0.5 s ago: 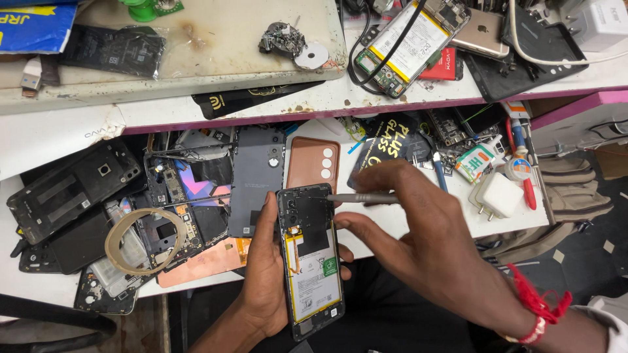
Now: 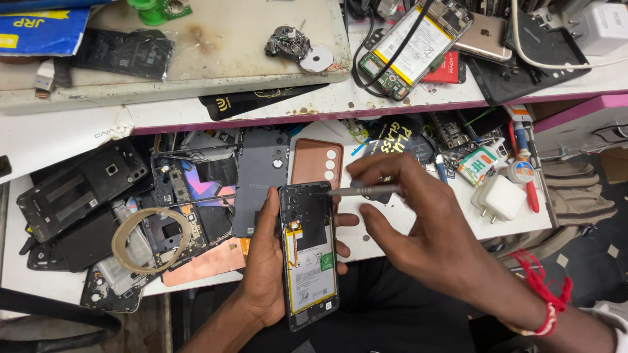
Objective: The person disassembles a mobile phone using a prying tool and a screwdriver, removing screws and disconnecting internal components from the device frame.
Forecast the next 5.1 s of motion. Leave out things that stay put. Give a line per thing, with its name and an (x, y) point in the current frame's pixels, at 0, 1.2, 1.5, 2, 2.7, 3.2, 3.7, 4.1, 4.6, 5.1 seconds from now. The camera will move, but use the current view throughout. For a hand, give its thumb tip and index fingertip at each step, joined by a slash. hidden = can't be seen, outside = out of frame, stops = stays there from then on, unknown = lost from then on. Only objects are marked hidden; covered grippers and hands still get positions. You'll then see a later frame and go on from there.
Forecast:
opened black phone with exposed battery: (309, 255) (295, 251) (295, 256) (300, 257) (302, 260) (299, 257) (292, 253) stops
left hand: (265, 190)/(339, 198) (241, 189)/(324, 198) (247, 194)/(320, 207) (255, 192)/(334, 203) (263, 194)/(336, 204) (258, 190)/(331, 200) (248, 190)/(316, 197) (252, 190)/(322, 200) stops
right hand: (357, 210)/(366, 186) (352, 204)/(357, 185) (349, 209)/(352, 188) (356, 195)/(365, 177) (357, 200)/(356, 190) (358, 192)/(366, 169) (360, 189)/(367, 169) (348, 200)/(352, 179) stops

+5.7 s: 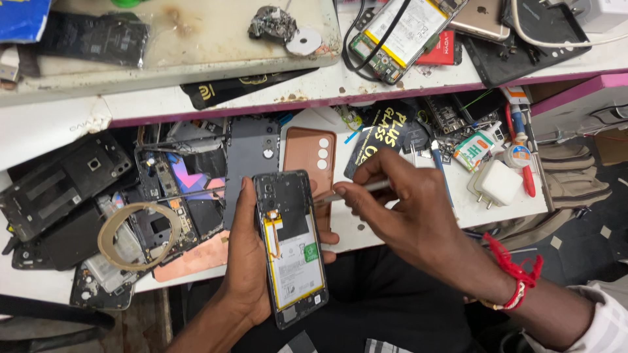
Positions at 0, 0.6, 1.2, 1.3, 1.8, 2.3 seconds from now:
thin silver screwdriver: (355, 190) (348, 188) (349, 186) (347, 187) (353, 189) (361, 177)
left hand: (241, 182)/(318, 196) (232, 173)/(310, 184) (230, 179)/(306, 190) (227, 173)/(318, 200) (241, 184)/(318, 199) (252, 188)/(325, 198)
right hand: (345, 190)/(358, 189) (348, 200)/(350, 180) (345, 191)/(355, 172) (346, 190)/(357, 170) (341, 195)/(350, 172) (349, 180)/(362, 160)

